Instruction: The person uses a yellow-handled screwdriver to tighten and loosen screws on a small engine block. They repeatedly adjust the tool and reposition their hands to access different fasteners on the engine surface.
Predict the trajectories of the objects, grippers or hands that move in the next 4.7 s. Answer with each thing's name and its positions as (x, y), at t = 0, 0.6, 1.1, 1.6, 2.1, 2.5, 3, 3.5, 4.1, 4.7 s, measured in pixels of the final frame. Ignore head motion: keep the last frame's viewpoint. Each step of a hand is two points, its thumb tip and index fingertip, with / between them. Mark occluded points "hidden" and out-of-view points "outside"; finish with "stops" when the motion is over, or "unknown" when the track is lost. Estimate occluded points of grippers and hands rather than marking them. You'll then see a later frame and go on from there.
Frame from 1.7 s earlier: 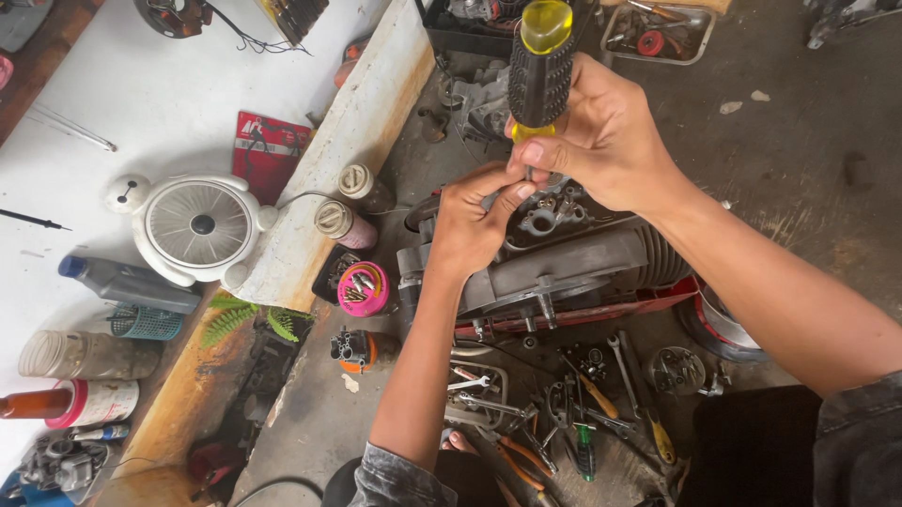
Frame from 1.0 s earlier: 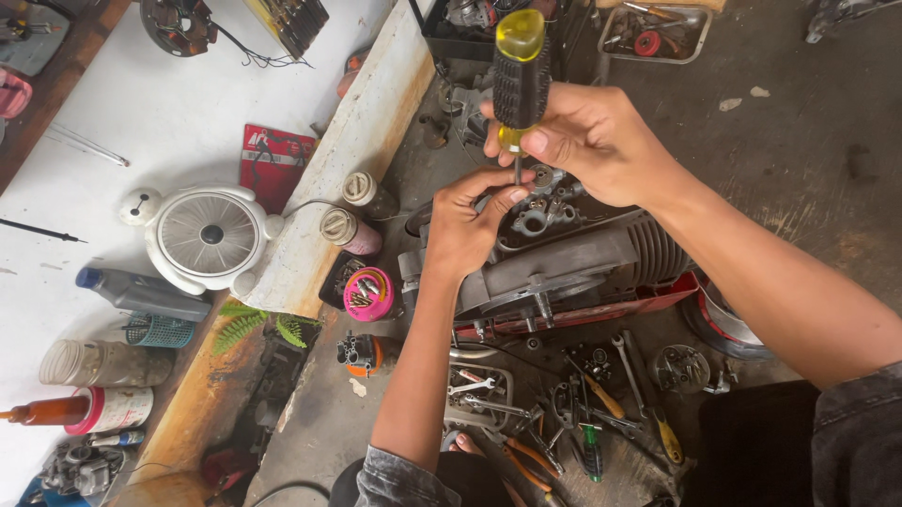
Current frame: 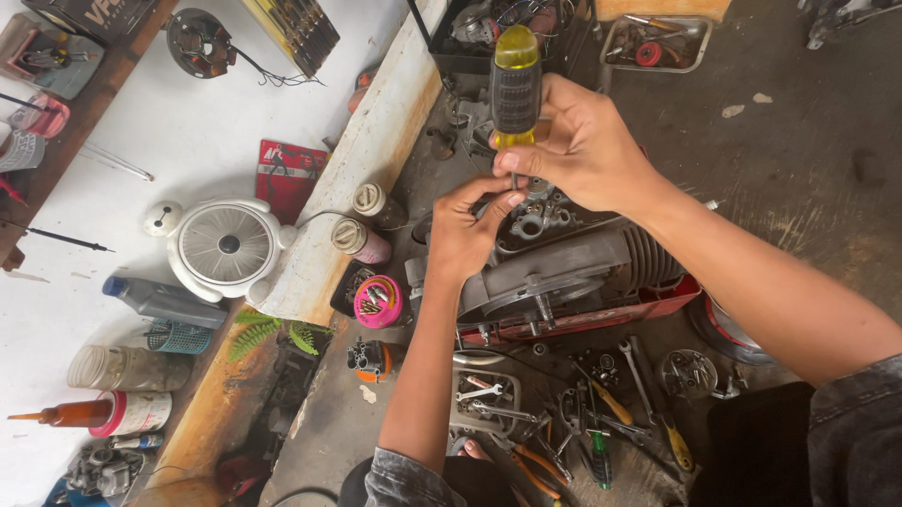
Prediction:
yellow and black screwdriver: (513, 138) (510, 142) (512, 142) (509, 143) (512, 141) (507, 147) (510, 148) (508, 152) stops
right hand: (504, 162)/(502, 124) (506, 168)/(503, 124) (505, 164)/(507, 129) (507, 161)/(507, 130) (505, 165)/(523, 130) (502, 181)/(500, 132) (499, 180)/(498, 168) (496, 181)/(495, 165) (496, 178)/(494, 156) (497, 180)/(496, 164)

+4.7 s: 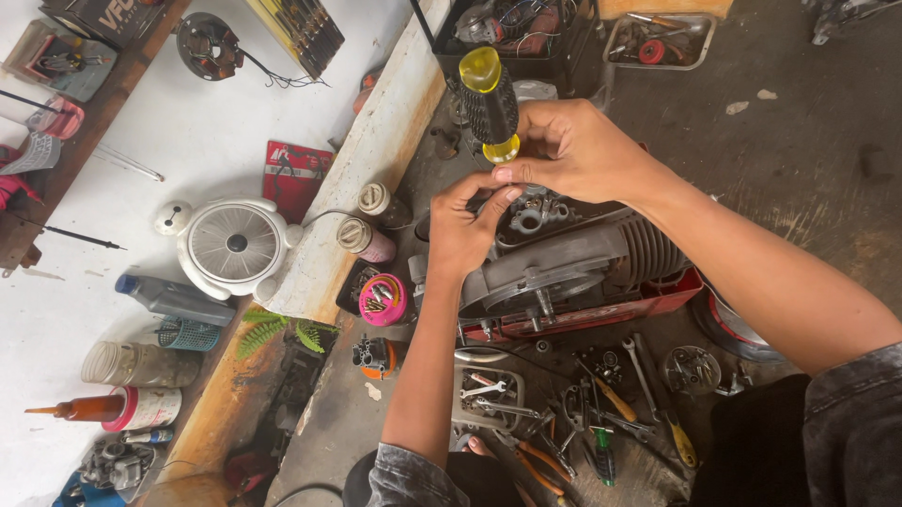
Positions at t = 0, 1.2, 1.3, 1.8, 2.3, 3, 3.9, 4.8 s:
yellow and black screwdriver: (500, 146) (496, 144) (498, 145) (495, 144) (496, 141) (499, 140) (550, 73) (556, 87)
left hand: (514, 187)/(514, 177) (513, 188)/(512, 181) (513, 188)/(513, 181) (514, 186)/(511, 182) (513, 186)/(511, 181) (515, 184)/(512, 177) (490, 180)/(507, 171) (517, 56)/(549, 11)
right hand: (496, 172)/(495, 157) (496, 170)/(501, 154) (494, 170)/(500, 155) (493, 169)/(495, 155) (493, 168)/(495, 153) (500, 165)/(504, 154) (541, 104)/(533, 108) (540, 118)/(554, 110)

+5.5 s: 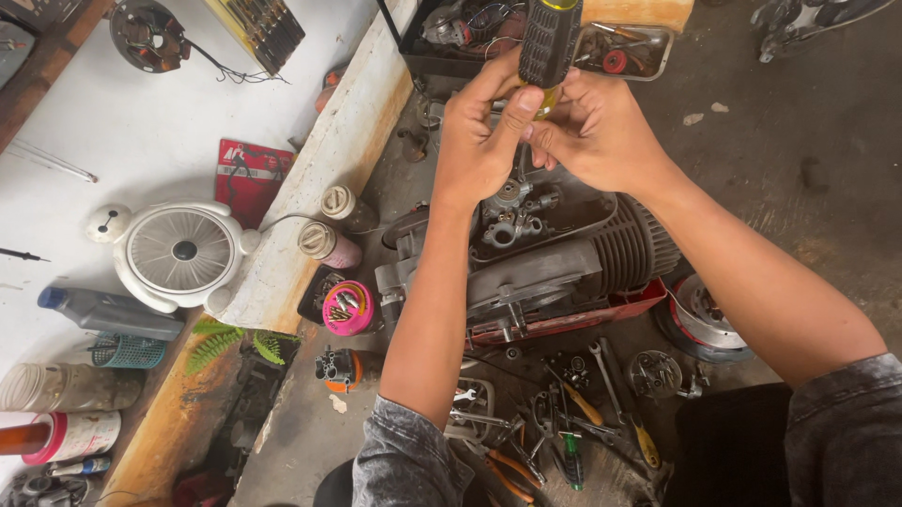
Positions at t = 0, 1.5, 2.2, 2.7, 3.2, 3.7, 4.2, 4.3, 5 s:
yellow and black screwdriver: (541, 96) (542, 100) (544, 105) (529, 104) (520, 109) (535, 103) stops
left hand: (536, 92)/(547, 48) (532, 75)/(541, 22) (543, 90)/(547, 51) (557, 87)/(515, 57) (543, 104)/(512, 77) (547, 105)/(529, 73) (551, 106)/(548, 89) (559, 111)/(549, 82) (539, 109)/(546, 90)
right hand: (518, 126)/(528, 123) (501, 89)/(518, 108) (498, 88)/(532, 129) (520, 138)/(544, 145) (516, 142)/(523, 145) (524, 143)/(538, 151) (529, 136)/(533, 150) (527, 133)/(538, 153) (532, 142)/(527, 154)

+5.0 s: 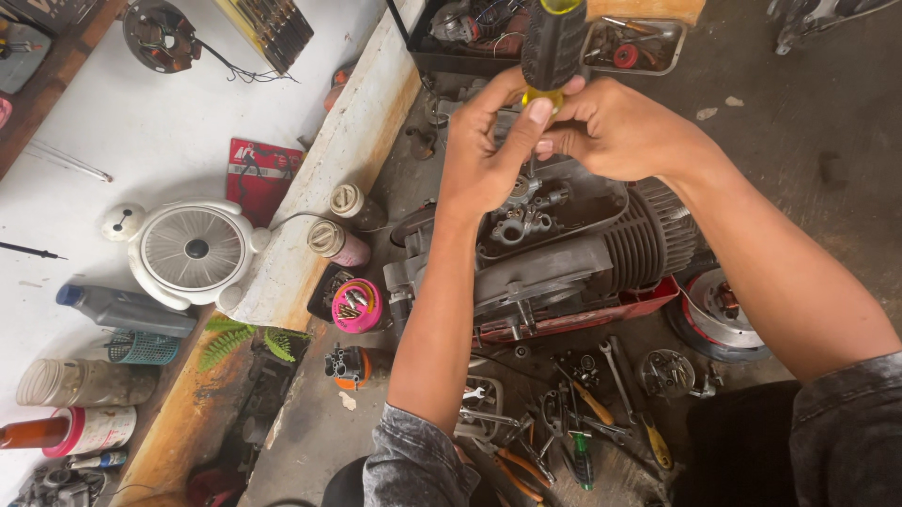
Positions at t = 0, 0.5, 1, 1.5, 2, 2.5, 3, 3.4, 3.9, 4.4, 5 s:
left hand: (549, 105)/(556, 86) (553, 107)/(561, 89) (551, 104)/(557, 93) (560, 106)/(560, 93) (561, 104)/(543, 105) (561, 108)/(571, 77) (571, 110)/(524, 97) (570, 118)/(552, 86) (548, 108)/(540, 109) (557, 107)/(530, 96) (555, 111)/(554, 80)
right hand: (541, 139)/(537, 151) (536, 146)/(540, 158) (536, 143)/(541, 157) (541, 148)/(542, 153) (541, 151)/(533, 157) (535, 153)/(533, 163) (539, 148)/(534, 162) (540, 154)/(531, 162) (532, 162)/(539, 168) stops

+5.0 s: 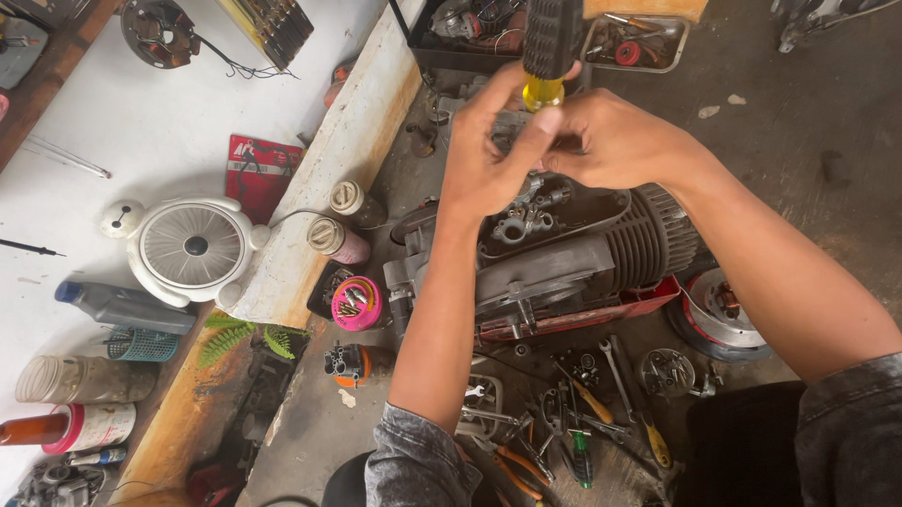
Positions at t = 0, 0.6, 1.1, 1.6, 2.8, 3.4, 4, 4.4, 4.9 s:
yellow and black screwdriver: (544, 92) (539, 100) (557, 92) (556, 97) (571, 70) (560, 69) (559, 60) stops
left hand: (560, 108)/(558, 77) (569, 112)/(542, 84) (549, 106)/(553, 62) (557, 110)/(567, 87) (479, 78)/(519, 55) (469, 77)/(512, 63) (471, 75)/(515, 65) stops
right hand: (539, 159)/(538, 165) (539, 160)/(537, 156) (537, 160)/(535, 154) (539, 157)/(540, 153) (520, 147)/(517, 150) (518, 151)/(518, 154) (516, 146)/(517, 150) stops

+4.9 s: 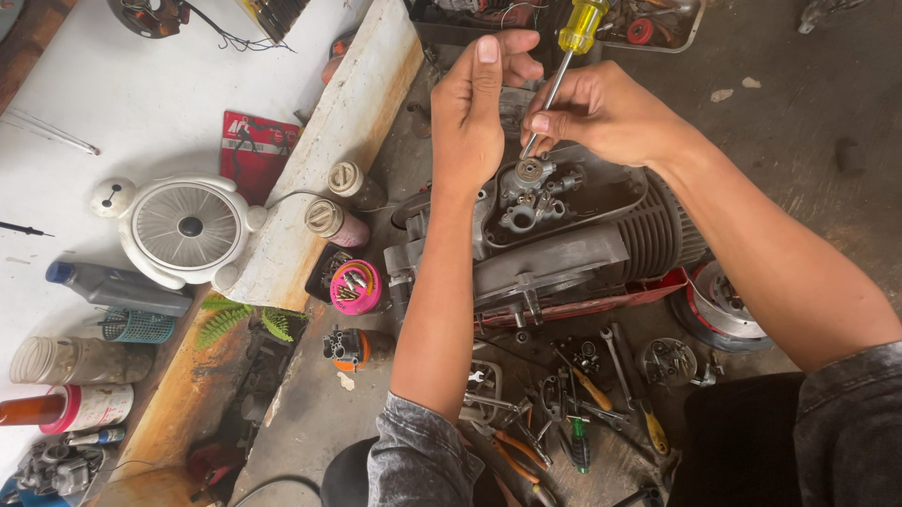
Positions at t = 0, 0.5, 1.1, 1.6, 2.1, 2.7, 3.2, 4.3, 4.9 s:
yellow and black screwdriver: (578, 34) (580, 33) (581, 34) (579, 31) (571, 28) (567, 33) (577, 31) (599, 13) (688, 149)
small round metal carburetor cap: (528, 169) (528, 169) (529, 165) (527, 166) (528, 166) (528, 169) (527, 165) (518, 151) (527, 241)
left hand: (487, 48)/(533, 41) (487, 129)/(507, 123) (522, 180)/(521, 163) (524, 180)/(518, 161) (524, 178)/(518, 160) (517, 165)/(519, 162) (520, 159)/(515, 167) (507, 144)/(511, 149) (507, 247)/(511, 243)
right hand: (529, 122)/(526, 132) (530, 123)/(525, 130) (530, 122)/(527, 130) (529, 121)/(526, 126) (526, 122)/(527, 128) (530, 129)/(530, 129) (535, 129)/(534, 130) (540, 108)/(541, 115) (639, 204)/(617, 140)

